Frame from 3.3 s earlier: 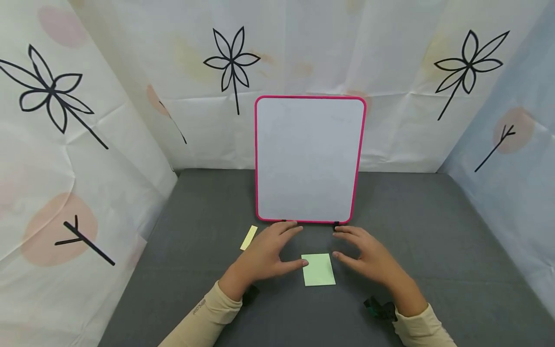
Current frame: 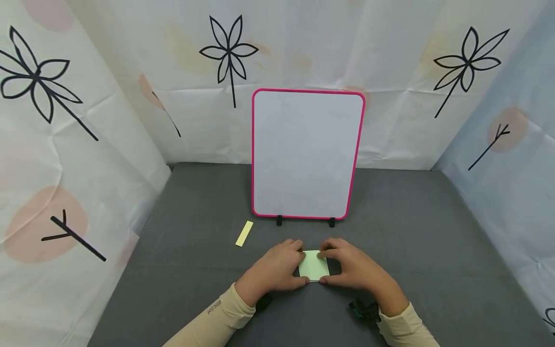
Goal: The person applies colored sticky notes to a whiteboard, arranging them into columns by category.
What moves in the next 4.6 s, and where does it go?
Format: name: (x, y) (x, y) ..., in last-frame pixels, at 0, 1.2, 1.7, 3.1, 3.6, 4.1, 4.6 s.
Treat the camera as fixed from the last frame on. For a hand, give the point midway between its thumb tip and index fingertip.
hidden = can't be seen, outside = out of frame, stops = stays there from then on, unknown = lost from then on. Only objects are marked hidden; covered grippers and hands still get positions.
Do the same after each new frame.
light green square sticky note: (314, 265) (311, 262) (309, 260) (313, 250) stops
left hand: (304, 274) (302, 270) (303, 260) (303, 255) (306, 274) (301, 276) (301, 274)
right hand: (317, 271) (316, 275) (318, 274) (317, 249) stops

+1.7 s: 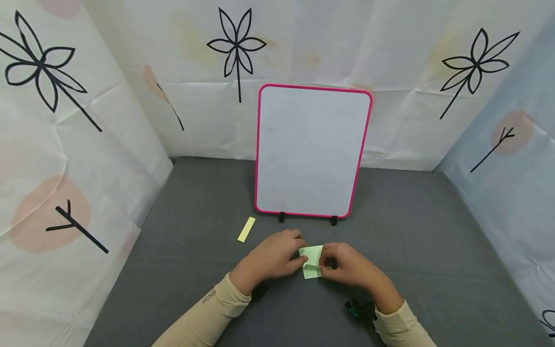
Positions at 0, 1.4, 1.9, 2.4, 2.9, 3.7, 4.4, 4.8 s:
light green square sticky note: (312, 257) (317, 248) (318, 246) (319, 245) (319, 245) (320, 242) (321, 241) (323, 239)
left hand: (306, 257) (307, 253) (309, 272) (304, 273) stops
right hand: (321, 272) (320, 247) (320, 243) (321, 243) (322, 243) (325, 240) (329, 239) (331, 237)

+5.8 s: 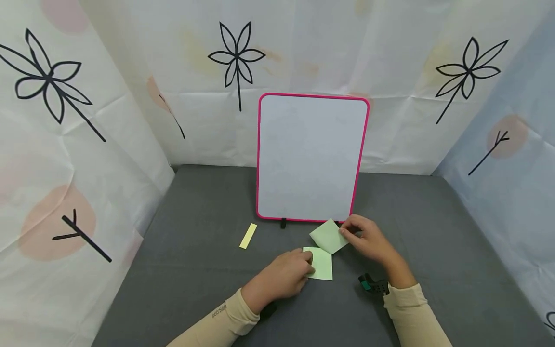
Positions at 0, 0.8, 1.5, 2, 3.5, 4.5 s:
light green square sticky note: (330, 236) (340, 219) (352, 198) (358, 180) (347, 133) (341, 136)
right hand: (340, 233) (352, 219) (365, 201) (373, 183) (361, 140) (352, 148)

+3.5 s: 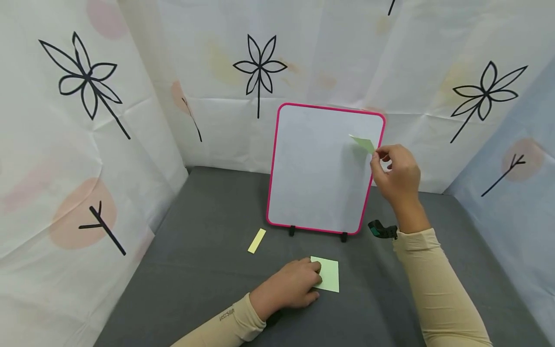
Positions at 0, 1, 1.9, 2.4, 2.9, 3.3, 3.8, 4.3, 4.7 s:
light green square sticky note: (364, 145) (358, 147) (359, 146) (356, 148) (359, 147) (356, 148) (355, 151) stops
left hand: (312, 297) (315, 296) (315, 296) (315, 297) (316, 296) (316, 295) (320, 281) (321, 250) (332, 220)
right hand: (377, 153) (368, 160) (371, 156) (368, 158) (369, 157) (366, 159) (364, 163) (361, 168) (357, 170)

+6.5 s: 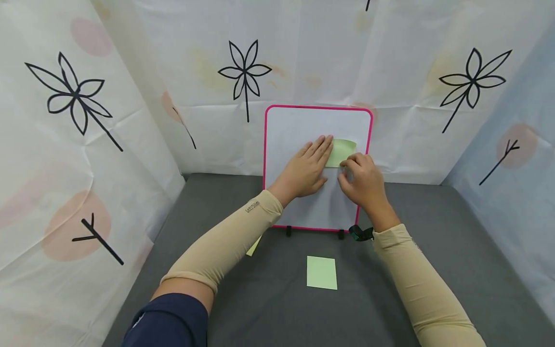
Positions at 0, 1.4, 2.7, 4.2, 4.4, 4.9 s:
right hand: (344, 169) (341, 156) (344, 198) (329, 264) (325, 269) (325, 273)

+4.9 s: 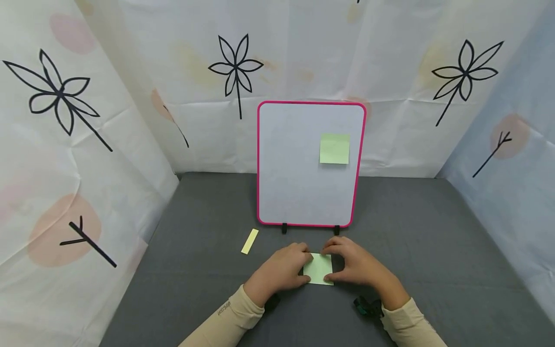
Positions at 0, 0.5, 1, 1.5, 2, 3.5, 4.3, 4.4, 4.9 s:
light green square sticky note: (318, 268) (318, 268) (318, 268) (318, 267) (318, 264) (324, 256) stops
left hand: (310, 274) (308, 275) (310, 276) (308, 275) (306, 270) (320, 277) (311, 281) stops
right hand: (321, 270) (321, 271) (321, 274) (320, 273) (321, 269) (330, 255) stops

